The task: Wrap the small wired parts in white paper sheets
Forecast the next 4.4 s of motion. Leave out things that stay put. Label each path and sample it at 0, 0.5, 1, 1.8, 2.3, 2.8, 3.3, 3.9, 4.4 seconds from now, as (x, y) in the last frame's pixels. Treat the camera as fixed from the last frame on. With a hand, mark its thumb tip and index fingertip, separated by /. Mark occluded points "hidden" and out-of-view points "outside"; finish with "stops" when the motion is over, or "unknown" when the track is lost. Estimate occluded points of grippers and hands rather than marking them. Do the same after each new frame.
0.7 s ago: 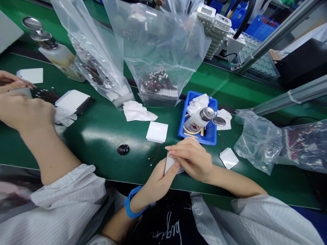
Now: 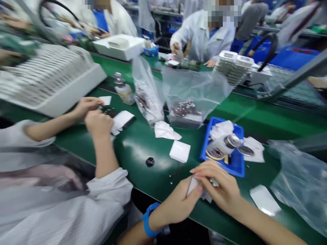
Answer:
white flat panel with black edge: (194, 185) (193, 187) (193, 185) (190, 178) (188, 176) (167, 198) (181, 198) (183, 211) (181, 209)
small folded white wipe: (207, 195) (207, 195) (207, 195) hidden hidden (204, 186) (203, 186) (197, 185) (197, 182)
left hand: (203, 183)/(208, 183) (202, 185)/(217, 185) (203, 181)/(208, 183) (197, 174)/(203, 171) (180, 169)/(187, 174) (166, 189)/(165, 195) (182, 193)/(186, 179) (187, 203)/(196, 191) (185, 200)/(193, 188)
right hand: (200, 177)/(196, 178) (200, 178)/(197, 179) (201, 173)/(196, 176) (196, 173)/(192, 176) (205, 193)/(196, 185) (208, 180)/(203, 177) (203, 181)/(207, 180) (194, 186)/(190, 177) (195, 180)/(193, 182)

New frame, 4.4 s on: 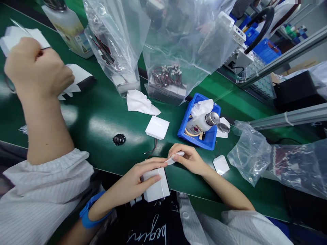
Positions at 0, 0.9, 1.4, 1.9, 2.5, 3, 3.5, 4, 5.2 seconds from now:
white flat panel with black edge: (156, 184) (159, 173) (159, 175) (161, 169) (173, 165) (175, 160) (177, 158) (177, 156) (178, 155)
left hand: (160, 175)/(169, 164) (160, 168)/(162, 154) (157, 166)/(161, 161) (163, 164)/(163, 152) (176, 163)/(178, 168) (177, 160)/(180, 164) (177, 161)/(182, 160) (177, 160)/(182, 158) (177, 159)/(182, 154)
right hand: (173, 156)/(170, 158) (168, 160)/(166, 162) (165, 163)/(161, 157) (168, 163)/(165, 164) (182, 156)/(176, 154) (183, 153)/(177, 151) (182, 154)/(179, 153) (183, 154)/(178, 152) (184, 154)/(178, 149)

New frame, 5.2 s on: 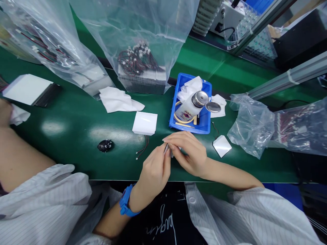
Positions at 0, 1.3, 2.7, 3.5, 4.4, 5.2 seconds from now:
white flat panel with black edge: (167, 148) (175, 150) (150, 170) (155, 133) (156, 131) (157, 125)
left hand: (168, 153)/(173, 146) (172, 156)/(177, 144) (144, 183)/(150, 163) (147, 150)/(162, 132) (147, 143)/(164, 133) (148, 139)/(160, 116)
right hand: (173, 146)/(164, 144) (178, 153)/(176, 157) (148, 171)/(150, 173) (153, 132)/(160, 135) (156, 127)/(160, 132) (161, 129)/(162, 128)

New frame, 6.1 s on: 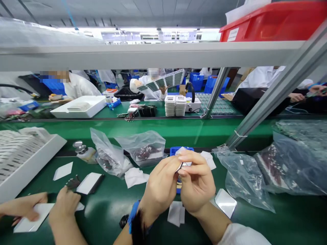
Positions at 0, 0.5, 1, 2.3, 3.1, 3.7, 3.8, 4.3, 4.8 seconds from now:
white flat panel with black edge: (183, 166) (175, 150) (176, 148) (175, 141) (190, 214) (186, 183) (184, 180) (179, 180) (168, 172)
left hand: (176, 171)/(184, 158) (169, 158)/(176, 147) (173, 157)/(179, 144) (170, 151)/(176, 140) (183, 220)/(197, 208) (181, 189)/(190, 178) (179, 185)/(188, 174) (173, 185)/(180, 171) (159, 171)/(165, 159)
right hand: (182, 168)/(181, 170) (175, 154)/(173, 155) (179, 150)/(175, 152) (169, 142)/(173, 139) (184, 226)/(186, 228) (189, 187)/(184, 191) (188, 183)/(185, 187) (198, 184)/(196, 186) (225, 176)/(220, 177)

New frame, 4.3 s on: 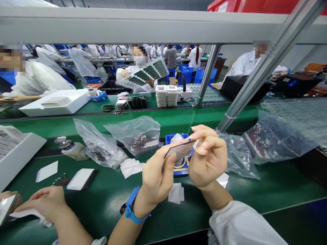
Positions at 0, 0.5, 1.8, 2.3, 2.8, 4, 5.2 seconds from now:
white flat panel with black edge: (180, 149) (167, 146) outside outside hidden outside outside
left hand: (174, 156)/(179, 142) (158, 145)/(163, 134) outside outside unknown
right hand: (199, 146)/(197, 150) (224, 136)/(219, 139) (144, 220)/(147, 222) (121, 225)/(125, 220) (120, 223)/(124, 218) (122, 215)/(116, 212) (125, 212)/(121, 205)

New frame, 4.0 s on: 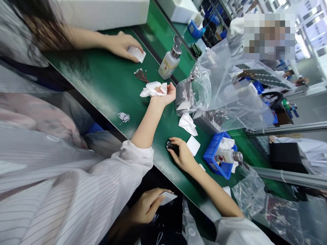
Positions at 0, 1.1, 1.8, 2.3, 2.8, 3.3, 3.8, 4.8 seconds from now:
white flat panel with black edge: (168, 197) (171, 221) (162, 209) (162, 203) (187, 187) (192, 183) (195, 187) (193, 185)
small folded white wipe: (202, 167) (202, 167) (202, 167) (202, 167) (199, 171) (204, 177) (205, 182) (198, 181)
left hand: (160, 86)/(158, 84) (139, 166)/(156, 164) (154, 202)/(168, 193) (156, 195)/(168, 181) (190, 183)/(186, 184) (195, 179)/(191, 181) (196, 184)/(196, 174) (194, 181)/(194, 171)
right hand: (170, 149)/(171, 144) (171, 149)/(173, 143) (167, 151)/(173, 142) (191, 169)/(189, 165) (199, 176)/(198, 172) (209, 176)/(204, 174) (207, 177)/(202, 178) (198, 177)/(195, 177)

